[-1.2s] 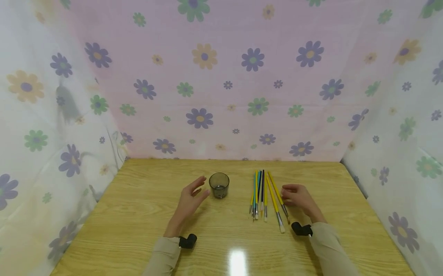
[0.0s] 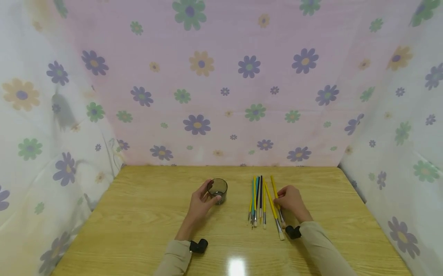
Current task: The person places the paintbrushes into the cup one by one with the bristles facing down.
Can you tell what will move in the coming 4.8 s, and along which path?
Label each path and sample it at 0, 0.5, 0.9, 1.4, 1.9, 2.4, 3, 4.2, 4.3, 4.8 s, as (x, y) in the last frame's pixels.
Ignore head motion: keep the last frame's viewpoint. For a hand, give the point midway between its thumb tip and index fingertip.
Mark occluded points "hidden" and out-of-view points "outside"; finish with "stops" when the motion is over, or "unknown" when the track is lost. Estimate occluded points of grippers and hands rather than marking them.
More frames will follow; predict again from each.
yellow paintbrush with brown bristles: (278, 201) (277, 199) (279, 197) (278, 194) (271, 189) (260, 182) (251, 170) (236, 169) (235, 169) (232, 171)
right hand: (272, 199) (271, 196) (275, 195) (273, 190) (267, 187) (256, 181) (246, 170) (229, 169) (228, 170) (226, 172)

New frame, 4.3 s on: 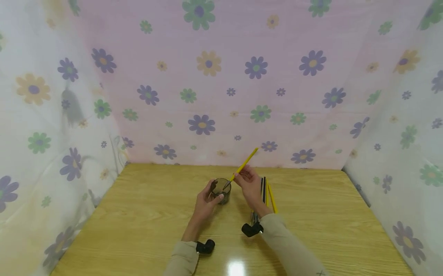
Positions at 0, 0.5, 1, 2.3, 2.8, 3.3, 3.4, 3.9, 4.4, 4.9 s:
yellow paintbrush with wide white bristles: (273, 205) (273, 205) (273, 205) (273, 205) (273, 205) (273, 205) (273, 205) (273, 205) (277, 211) (280, 212)
right hand: (232, 171) (229, 173) (227, 173) (239, 181) (268, 186) (280, 195) (280, 198) (274, 206) (271, 209) (274, 207)

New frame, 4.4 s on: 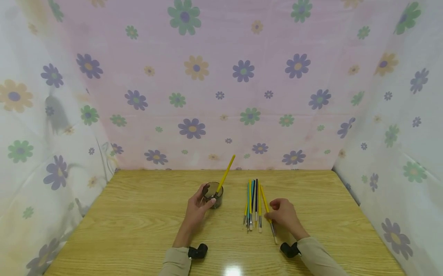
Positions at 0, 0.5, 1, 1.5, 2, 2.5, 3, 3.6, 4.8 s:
yellow paintbrush with wide white bristles: (268, 212) (272, 213) (274, 213) (271, 204) (265, 192) (257, 185) (251, 178) (246, 172) (231, 175)
right hand: (264, 210) (267, 208) (269, 207) (267, 198) (262, 189) (253, 183) (247, 176) (241, 171) (227, 172)

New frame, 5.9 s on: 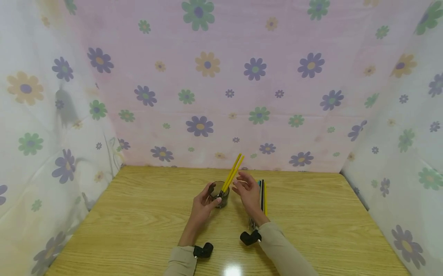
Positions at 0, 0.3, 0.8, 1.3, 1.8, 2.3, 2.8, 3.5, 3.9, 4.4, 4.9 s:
slim yellow paintbrush: (266, 206) (266, 206) (266, 206) (266, 206) (266, 206) (266, 206) (271, 207) (273, 207) (273, 206) (272, 199) (266, 193)
right hand: (232, 177) (236, 179) (252, 183) (269, 189) (266, 197) (263, 199) (264, 202) (266, 200) (267, 199) (269, 192) (266, 187)

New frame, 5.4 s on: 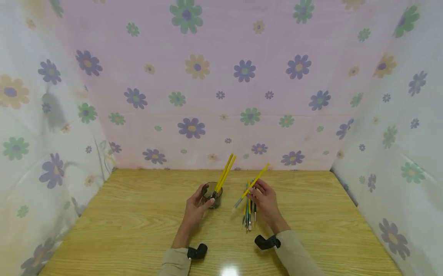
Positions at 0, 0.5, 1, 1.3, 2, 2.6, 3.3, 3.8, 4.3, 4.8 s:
slim yellow paintbrush: (251, 187) (249, 180) (239, 176) (237, 176) (231, 177) (226, 181) stops
right hand: (248, 184) (245, 177) (237, 173) (233, 172) (227, 174) (223, 176) (225, 185) (236, 188) (250, 188) (259, 190)

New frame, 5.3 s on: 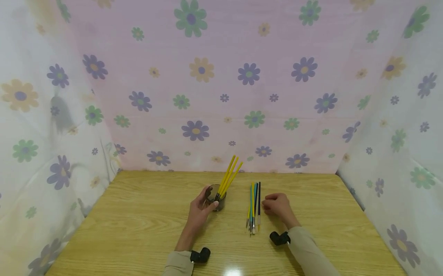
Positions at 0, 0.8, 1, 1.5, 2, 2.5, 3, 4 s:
thin black paintbrush: (260, 206) (262, 207) (262, 207) (264, 208) (265, 208) (266, 207) (264, 204) (258, 190)
right hand: (259, 200) (257, 201) (258, 202) (260, 202) (259, 202) (260, 201) (259, 199) (254, 188)

